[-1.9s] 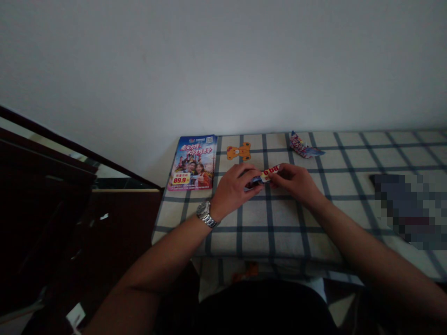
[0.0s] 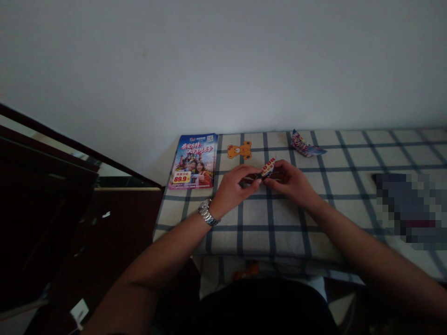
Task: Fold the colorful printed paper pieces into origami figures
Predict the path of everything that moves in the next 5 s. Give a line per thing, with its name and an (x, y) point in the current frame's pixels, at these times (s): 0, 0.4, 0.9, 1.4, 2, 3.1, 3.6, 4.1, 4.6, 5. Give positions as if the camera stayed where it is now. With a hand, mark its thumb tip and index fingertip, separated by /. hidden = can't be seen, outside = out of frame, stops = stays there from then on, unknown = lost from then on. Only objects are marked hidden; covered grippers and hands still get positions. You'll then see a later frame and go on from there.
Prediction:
right hand: (265, 182)/(269, 173) (262, 185)/(265, 174) (263, 184)/(269, 174) (263, 186)/(267, 176) (264, 186)/(265, 177) (264, 185)/(264, 175) (265, 185)/(266, 173) (264, 186)/(264, 173) (263, 184)/(265, 172) (272, 174)/(273, 159)

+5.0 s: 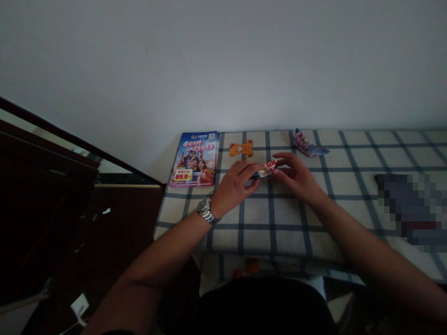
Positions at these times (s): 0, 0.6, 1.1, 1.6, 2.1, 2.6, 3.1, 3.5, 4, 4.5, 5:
colorful folded paper boat with price print: (265, 170) (264, 172) (261, 170) (262, 165) (265, 164) (264, 169) (261, 179) (262, 180) (264, 179) (265, 172) (265, 171)
left hand: (257, 181)/(265, 170) (259, 179)/(262, 165) (245, 169)/(249, 163) (247, 169)/(248, 167) (259, 179)/(258, 177) (255, 174)/(256, 172) (250, 169)/(252, 161) (254, 173)/(257, 163) (254, 175)/(260, 172) (252, 173)/(255, 169) (251, 172)/(254, 168)
right hand: (274, 173)/(274, 159) (275, 174)/(279, 169) (279, 174)/(281, 169) (280, 171)/(279, 163) (270, 182)/(263, 173) (274, 181)/(269, 180) (276, 187)/(269, 187) (277, 186)/(272, 189) (279, 180)/(273, 181) (309, 151)/(312, 144) (314, 153)/(318, 145)

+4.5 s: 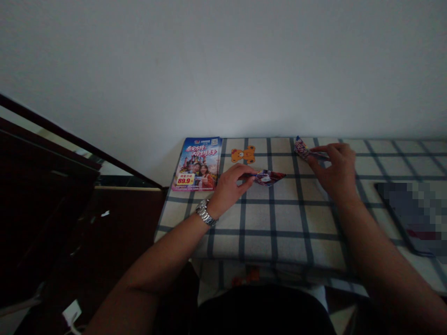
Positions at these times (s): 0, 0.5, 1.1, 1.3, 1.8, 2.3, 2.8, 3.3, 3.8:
colorful folded paper boat with price print: (266, 178) (266, 177) (268, 175) (264, 163) (265, 165) (266, 167) (267, 170) (265, 174) (264, 178)
colorful folded paper boat: (306, 154) (307, 155) (293, 159) (284, 166) (269, 179) (268, 179) (268, 180) (267, 181) (265, 184)
left hand: (253, 179)/(257, 174) (252, 178)/(255, 173) (253, 176)/(253, 172) (246, 168)/(244, 164) (248, 169)/(246, 167) (249, 171)/(248, 169) (249, 171)/(249, 169) (250, 175)/(253, 172) (254, 180)/(255, 175)
right hand: (310, 157)/(312, 151) (314, 159)/(318, 151) (299, 166)/(301, 161) (289, 173)/(290, 170) (277, 185)/(275, 182) (276, 186)/(281, 165) (277, 187)/(280, 157) (277, 187)/(274, 171) (276, 186)/(271, 175)

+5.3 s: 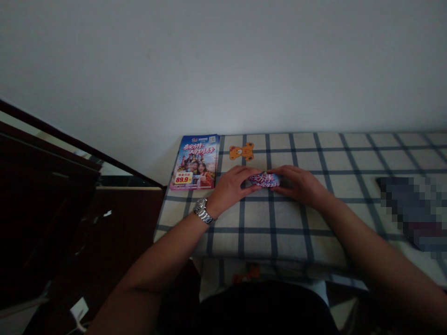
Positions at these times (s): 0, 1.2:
colorful folded paper boat with price print: (265, 179) (292, 149)
colorful folded paper boat: (265, 181) (290, 152)
left hand: (260, 188)/(262, 174) (255, 183)/(260, 165)
right hand: (273, 187)/(268, 175) (297, 161)/(298, 157)

